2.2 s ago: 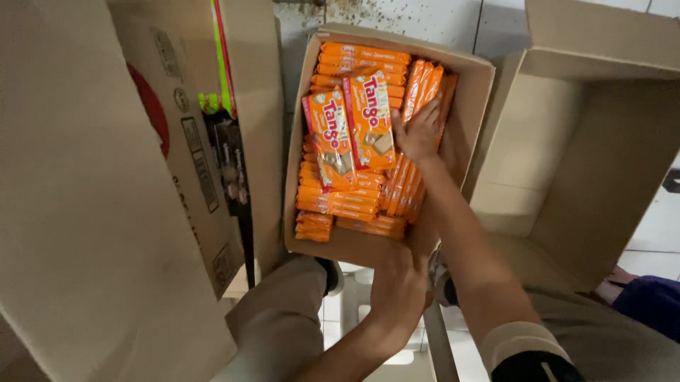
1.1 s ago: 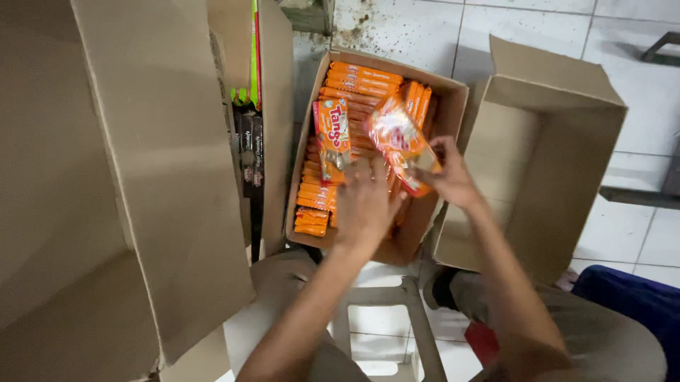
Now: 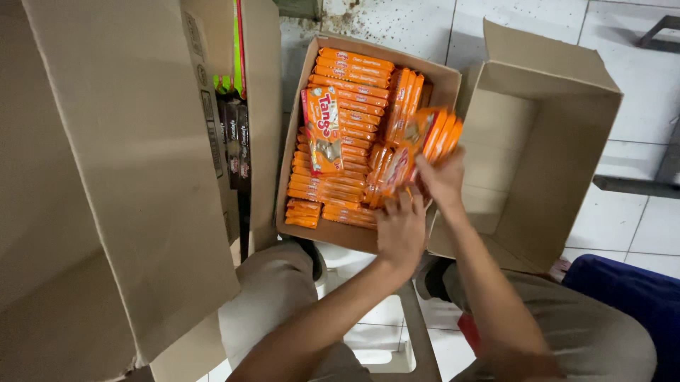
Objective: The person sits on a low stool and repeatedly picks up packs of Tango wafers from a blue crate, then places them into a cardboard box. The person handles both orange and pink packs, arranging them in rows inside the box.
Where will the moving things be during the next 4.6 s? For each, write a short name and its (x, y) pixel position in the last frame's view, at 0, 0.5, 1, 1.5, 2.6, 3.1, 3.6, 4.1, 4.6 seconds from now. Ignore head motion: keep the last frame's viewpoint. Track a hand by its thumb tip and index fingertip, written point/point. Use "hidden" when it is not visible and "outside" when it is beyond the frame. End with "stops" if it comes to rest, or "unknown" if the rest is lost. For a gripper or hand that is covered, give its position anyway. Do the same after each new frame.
bunch of orange Tango wafer packs: (425, 146) (426, 108) (428, 110) (428, 111) stops
bunch of orange Tango wafer packs: (323, 131) (323, 131) (323, 131) (323, 131) (323, 131) (322, 127) (375, 161) (393, 187) (435, 233)
left hand: (416, 208)/(409, 186) (409, 220)/(406, 216) (395, 223)/(397, 222) (398, 246)/(395, 236) (416, 264)/(399, 235) (384, 272)/(374, 277) (373, 182)/(319, 148) (400, 175)/(377, 153) (391, 248)/(401, 188)
right hand: (412, 153)/(444, 144) (407, 124)/(452, 97) (410, 125)/(446, 101) (409, 114)/(432, 97) (394, 114)/(398, 85) (309, 166)/(337, 117) (350, 207)/(397, 157) (433, 225)/(444, 187) (480, 251)/(477, 197)

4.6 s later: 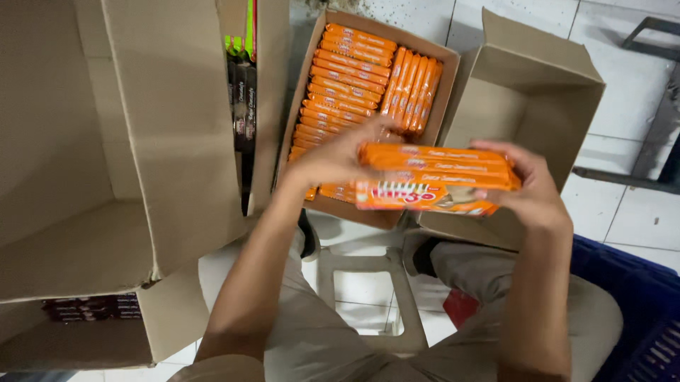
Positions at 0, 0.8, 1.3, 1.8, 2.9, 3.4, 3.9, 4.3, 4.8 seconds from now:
bunch of orange Tango wafer packs: (436, 179) (416, 154) (383, 162) (379, 155) (372, 153) (373, 142) stops
left hand: (396, 182)/(407, 132) (389, 200)/(381, 177) (396, 240)/(378, 216) (391, 224)/(383, 224) (384, 223)/(374, 227) (405, 211)/(398, 196) outside outside outside
right hand: (477, 195)/(476, 147) (381, 153)/(411, 150) (369, 168)/(393, 156) (373, 155)/(393, 150) (366, 173)/(371, 180) (540, 258)/(555, 249) (557, 286)/(559, 289) (520, 248)/(528, 242) outside

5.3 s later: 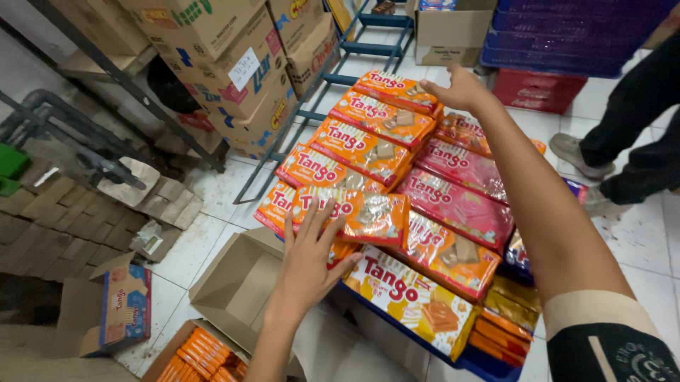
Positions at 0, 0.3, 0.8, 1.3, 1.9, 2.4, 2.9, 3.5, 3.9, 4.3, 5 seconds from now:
bunch of orange Tango wafer packs: (398, 92) (400, 96) (402, 86) (324, 89) outside outside outside outside (217, 380) (223, 379) (229, 373)
left hand: (361, 257)/(347, 219) (361, 255)/(347, 223) (363, 253)/(348, 223) (290, 269)/(275, 221) outside outside outside outside outside outside outside
right hand: (419, 85)/(448, 70) (412, 99)/(435, 97) (416, 80)/(438, 67) (377, 84)/(399, 65) outside outside outside outside/(219, 372) outside/(224, 364) outside/(234, 364) outside/(236, 360)

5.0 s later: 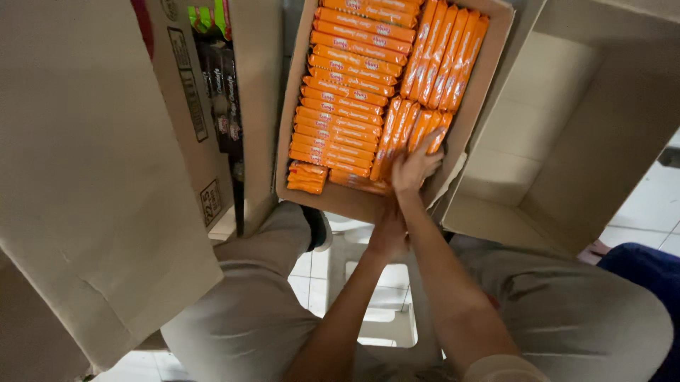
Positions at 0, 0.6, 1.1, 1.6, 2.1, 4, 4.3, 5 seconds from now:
bunch of orange Tango wafer packs: (427, 139) (419, 147) (411, 139) stops
left hand: (409, 234)/(412, 203) (413, 227)/(414, 211) (388, 197)/(381, 186) (370, 157)/(366, 149) (373, 146)/(398, 161) unknown
right hand: (403, 153)/(443, 132) (398, 182)/(414, 165) (428, 155)/(418, 144) (508, 173)/(496, 151) (599, 269)/(595, 261) outside unknown

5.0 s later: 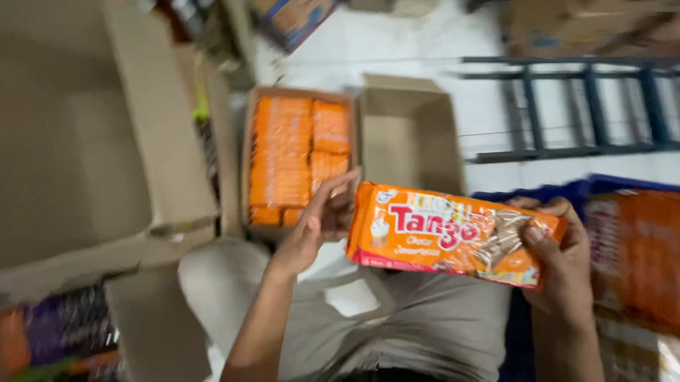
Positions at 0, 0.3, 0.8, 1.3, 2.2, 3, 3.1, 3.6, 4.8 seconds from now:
bunch of orange Tango wafer packs: (452, 233) (359, 219) (316, 208) (312, 234) (325, 232) (319, 224) (308, 222) stops
left hand: (311, 222)/(352, 179) (294, 211)/(295, 180) (283, 213)/(284, 188) (285, 213)/(288, 210) (316, 230)/(305, 223) (300, 218)/(291, 204) (286, 217)/(274, 202) (283, 222)/(271, 208) (306, 215)/(282, 222)
right hand: (528, 234)/(540, 223) (373, 202)/(385, 191) (325, 206)/(318, 182) (331, 238)/(327, 212) (324, 231)/(331, 227) (321, 249)/(324, 225) (321, 249)/(323, 229) (333, 242)/(334, 224) (439, 227)/(438, 213)

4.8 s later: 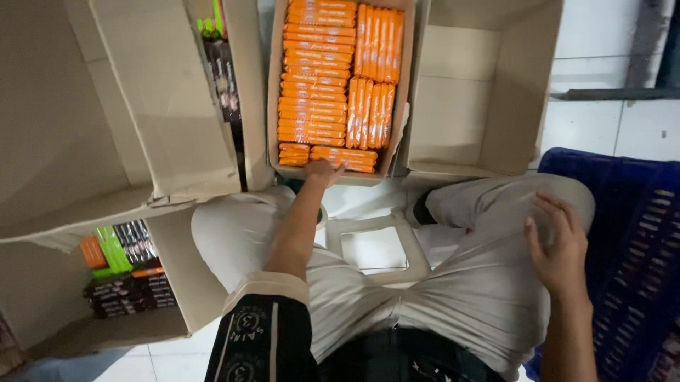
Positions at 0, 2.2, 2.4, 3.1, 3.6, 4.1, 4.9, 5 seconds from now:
bunch of orange Tango wafer packs: hidden hidden outside (377, 206) (346, 44) (316, 14) (309, 1) outside
left hand: (350, 163)/(323, 168) (405, 169)/(409, 147) (446, 196)/(460, 163) (349, 189)/(348, 151) (360, 120)/(334, 97) (383, 144)/(361, 116) (362, 141)/(354, 122) (368, 137)/(353, 119)

